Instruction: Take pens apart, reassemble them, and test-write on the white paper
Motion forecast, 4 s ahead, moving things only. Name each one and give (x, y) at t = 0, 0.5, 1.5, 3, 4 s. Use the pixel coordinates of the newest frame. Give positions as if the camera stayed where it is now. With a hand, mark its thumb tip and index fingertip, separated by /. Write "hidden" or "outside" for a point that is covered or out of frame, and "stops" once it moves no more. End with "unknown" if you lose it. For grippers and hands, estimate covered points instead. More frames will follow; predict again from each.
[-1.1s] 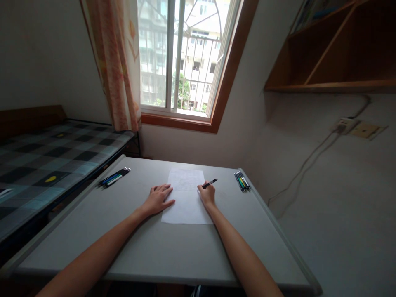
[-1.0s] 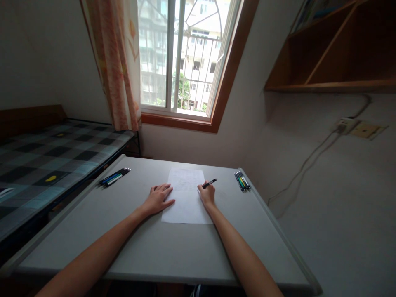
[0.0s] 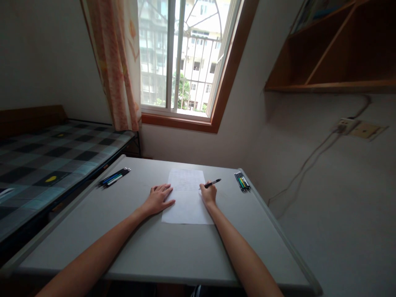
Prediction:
black pen: (212, 183) (207, 184) (206, 184) (197, 186) (185, 188)
left hand: (173, 201)/(173, 189) (174, 201)/(174, 189) (174, 201)/(174, 189) (174, 201)/(173, 190) (177, 200)/(178, 196)
right hand: (203, 185)/(203, 188) (198, 187)/(199, 189) (198, 187)/(199, 189) (200, 184)/(200, 178) (185, 196)/(184, 183)

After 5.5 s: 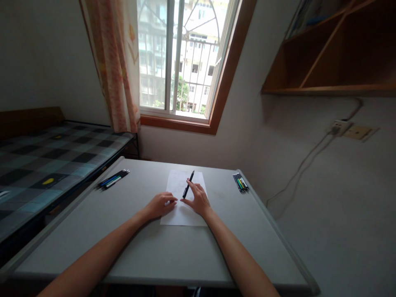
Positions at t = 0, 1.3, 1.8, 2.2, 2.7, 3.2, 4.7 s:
black pen: (188, 185) (190, 183) (190, 183) (190, 184) (190, 184) (190, 184) (233, 179)
right hand: (183, 200)/(187, 180) (186, 197)/(186, 183) (184, 197)/(186, 182) (185, 197)/(186, 182) (184, 198)/(186, 182) (185, 197)/(185, 184) (237, 187)/(235, 180)

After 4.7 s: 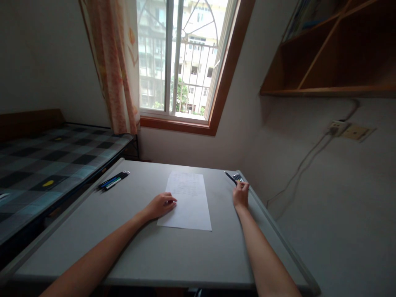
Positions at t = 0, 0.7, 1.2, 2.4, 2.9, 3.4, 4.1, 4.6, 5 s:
white sheet of paper: (186, 199) (185, 201) (185, 201) (185, 201) (185, 201) (185, 201) (183, 198) (175, 190) (166, 186)
left hand: (176, 204)/(177, 204) (175, 204)/(177, 204) (175, 204)/(177, 204) (175, 204)/(177, 205) (175, 204)/(177, 205) (174, 203)/(177, 202) (175, 206)/(177, 198) (164, 200)/(167, 193) (155, 195)/(158, 189)
right hand: (237, 188)/(235, 181) (235, 187)/(233, 186) (235, 189)/(234, 185) (237, 191)/(235, 190) (236, 190)/(236, 189) (236, 190)/(236, 186) (228, 190)/(227, 190) (209, 189)/(215, 184) (209, 190)/(215, 185)

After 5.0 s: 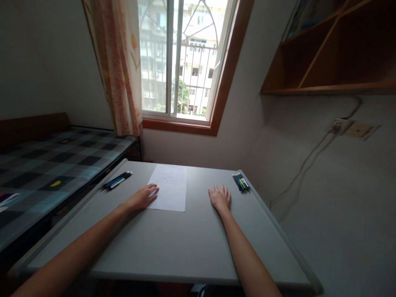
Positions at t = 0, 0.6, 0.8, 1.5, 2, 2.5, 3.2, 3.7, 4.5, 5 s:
clear and white pen with black grip: (121, 181) (121, 181) (121, 181) (121, 180) (128, 181) (176, 185) (189, 190) (190, 188) (188, 187) (186, 187)
left hand: (157, 195)/(159, 189) (131, 187)/(127, 182) (132, 187)/(128, 185) (129, 187)/(125, 182) (128, 184)/(126, 184) (172, 188)/(172, 189) (179, 196)/(180, 192) (177, 192)/(176, 192) (174, 190)/(173, 189) (173, 189)/(172, 188)
right hand: (210, 190)/(216, 185) (210, 191)/(215, 186) (211, 192)/(215, 186) (211, 192)/(215, 187) (211, 193)/(214, 188) (194, 185)/(191, 191) (197, 187)/(194, 191) (199, 186)/(197, 191) (199, 187)/(197, 189) (200, 186)/(196, 187)

